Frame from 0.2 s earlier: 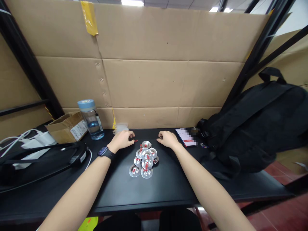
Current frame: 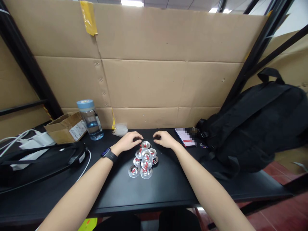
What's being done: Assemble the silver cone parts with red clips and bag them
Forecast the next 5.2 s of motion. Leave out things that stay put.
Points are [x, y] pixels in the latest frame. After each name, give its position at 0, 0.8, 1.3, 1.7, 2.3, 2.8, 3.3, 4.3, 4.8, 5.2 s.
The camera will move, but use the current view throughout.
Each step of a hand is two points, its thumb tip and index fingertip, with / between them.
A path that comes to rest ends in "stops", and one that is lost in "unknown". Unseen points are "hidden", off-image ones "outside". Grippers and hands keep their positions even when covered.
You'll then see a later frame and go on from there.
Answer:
silver cone disc: [145, 144] [149, 137] [157, 137] [161, 139] hidden hidden hidden hidden hidden hidden
silver cone disc: hidden hidden [144, 147] [143, 147] [144, 144] [147, 139] [149, 139] [153, 134] [163, 142] [163, 142]
red clip: hidden [147, 136] [134, 140] hidden hidden hidden hidden hidden hidden hidden
red clip: hidden hidden hidden hidden [143, 145] [145, 137] [146, 136] [140, 136] hidden hidden
left hand: [141, 141]/[143, 140] [145, 136]/[145, 138] [134, 137]/[133, 140] [139, 145]/[141, 145] [145, 143]/[145, 144] [145, 137]/[145, 137] [146, 138]/[146, 138] [137, 138]/[137, 139] [142, 144]/[148, 145] [143, 145]/[147, 148]
right hand: [155, 142]/[153, 139] [145, 146]/[144, 134] [155, 142]/[156, 136] [159, 145]/[160, 140] [154, 142]/[154, 140] [143, 145]/[148, 142] [143, 145]/[149, 142] [151, 140]/[153, 134] [165, 147]/[163, 142] [164, 145]/[161, 143]

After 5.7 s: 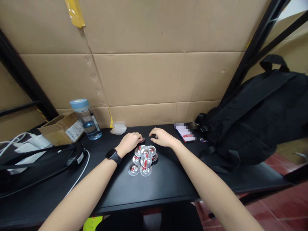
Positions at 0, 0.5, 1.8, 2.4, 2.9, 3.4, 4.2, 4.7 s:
silver cone disc: [142, 140] [146, 134] hidden hidden hidden hidden hidden hidden
silver cone disc: hidden hidden [135, 146] [146, 134] [146, 132] [152, 134] [152, 135] hidden
silver cone disc: hidden hidden hidden [134, 147] [134, 147] [134, 147] [134, 146] [147, 135]
red clip: [142, 140] [145, 133] hidden hidden hidden hidden hidden hidden
red clip: hidden hidden [136, 147] [142, 134] [143, 131] [134, 138] hidden hidden
left hand: [141, 139]/[142, 142] [144, 134]/[143, 134] [135, 147]/[136, 148] [141, 135]/[140, 135] [145, 135]/[142, 132] [134, 138]/[133, 135] [134, 152]/[136, 150] [143, 134]/[144, 135]
right hand: [152, 140]/[149, 137] [144, 141]/[142, 131] [149, 140]/[146, 139] [144, 138]/[142, 134] [143, 134]/[143, 134] [149, 136]/[145, 134] [148, 137]/[146, 137] [144, 140]/[141, 131]

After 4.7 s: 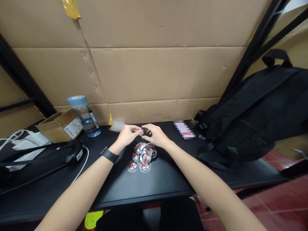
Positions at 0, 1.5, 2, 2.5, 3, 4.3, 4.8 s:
silver cone disc: hidden [145, 147] [142, 149] [140, 148] [144, 132] [157, 134] hidden
silver cone disc: hidden hidden hidden hidden hidden [136, 144] [143, 135]
left hand: [143, 131]/[143, 132] [139, 146]/[141, 146] [135, 140]/[135, 142] [135, 137]/[135, 139] [142, 135]/[141, 133] [140, 147]/[139, 146] [142, 136]/[143, 137]
right hand: [143, 137]/[140, 128] [148, 150]/[145, 145] [145, 152]/[141, 152] [143, 152]/[141, 153] [143, 130]/[145, 131] [157, 137]/[156, 135] [142, 143]/[139, 134]

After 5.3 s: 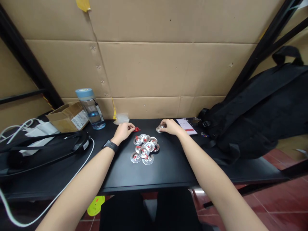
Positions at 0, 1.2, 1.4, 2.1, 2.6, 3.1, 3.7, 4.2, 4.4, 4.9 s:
silver cone disc: [138, 141] [147, 130] [149, 126] [160, 129] hidden hidden hidden hidden hidden hidden
silver cone disc: hidden hidden hidden [146, 140] [146, 138] [149, 126] [159, 129] hidden hidden hidden
red clip: [137, 139] [146, 129] [147, 126] [137, 129] hidden hidden hidden hidden hidden hidden
red clip: hidden hidden hidden hidden hidden [146, 126] [137, 129] hidden hidden hidden
left hand: [135, 128]/[135, 129] [146, 128]/[145, 130] [144, 127]/[146, 122] [137, 130]/[137, 129] [146, 139]/[147, 142] [144, 127]/[144, 128] [135, 130]/[136, 131] [137, 131]/[139, 130] [137, 131]/[139, 129] [136, 129]/[139, 124]
right hand: [160, 130]/[160, 126] [143, 138]/[148, 134] [144, 133]/[151, 130] [158, 129]/[160, 127] [156, 131]/[156, 130] [143, 133]/[145, 127] [158, 124]/[156, 124] [156, 123]/[155, 125] [164, 124]/[163, 125] [164, 128]/[165, 125]

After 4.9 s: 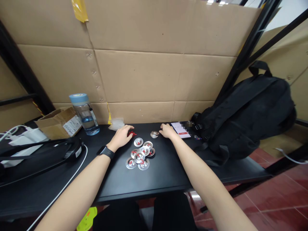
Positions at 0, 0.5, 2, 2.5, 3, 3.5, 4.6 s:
silver cone disc: [138, 142] [138, 142] [139, 141] [139, 141] [140, 140] [140, 137] [155, 135]
red clip: [138, 142] [138, 142] [138, 141] [139, 141] [140, 141] [141, 138] [132, 133]
left hand: [132, 134]/[134, 129] [132, 133]/[134, 129] [137, 146]/[139, 146] [140, 142]/[140, 142] [141, 141]/[140, 143] [139, 135]/[138, 138] [131, 135]/[131, 134]
right hand: [160, 132]/[161, 129] [160, 135]/[160, 131] [155, 139]/[152, 135] [156, 139]/[154, 135] [155, 138]/[154, 135] [149, 138]/[147, 130] [156, 138]/[156, 135]

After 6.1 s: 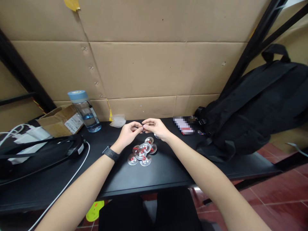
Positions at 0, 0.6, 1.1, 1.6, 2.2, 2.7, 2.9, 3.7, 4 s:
silver cone disc: [145, 128] [156, 125] [157, 131] hidden hidden hidden hidden hidden hidden
silver cone disc: [149, 141] [149, 141] [149, 141] [147, 139] [145, 137] [144, 135] [153, 130] [156, 131] [157, 131]
red clip: [143, 127] [136, 129] [134, 131] hidden hidden hidden hidden hidden hidden
red clip: hidden [149, 141] [149, 141] [148, 138] [146, 137] [141, 133] [132, 128] hidden hidden
left hand: [143, 128]/[142, 128] [135, 131]/[136, 131] [136, 133]/[136, 134] [143, 137]/[144, 138] [143, 136]/[143, 138] [139, 133]/[139, 134] [131, 128]/[131, 129] [140, 137]/[139, 138] [148, 147]/[147, 149]
right hand: [143, 127]/[142, 124] [153, 132]/[152, 126] [157, 136]/[154, 131] [150, 140]/[148, 140] [146, 137]/[145, 138] [145, 135]/[146, 136] [152, 126]/[152, 130] [154, 127]/[155, 129] [153, 125]/[155, 127]

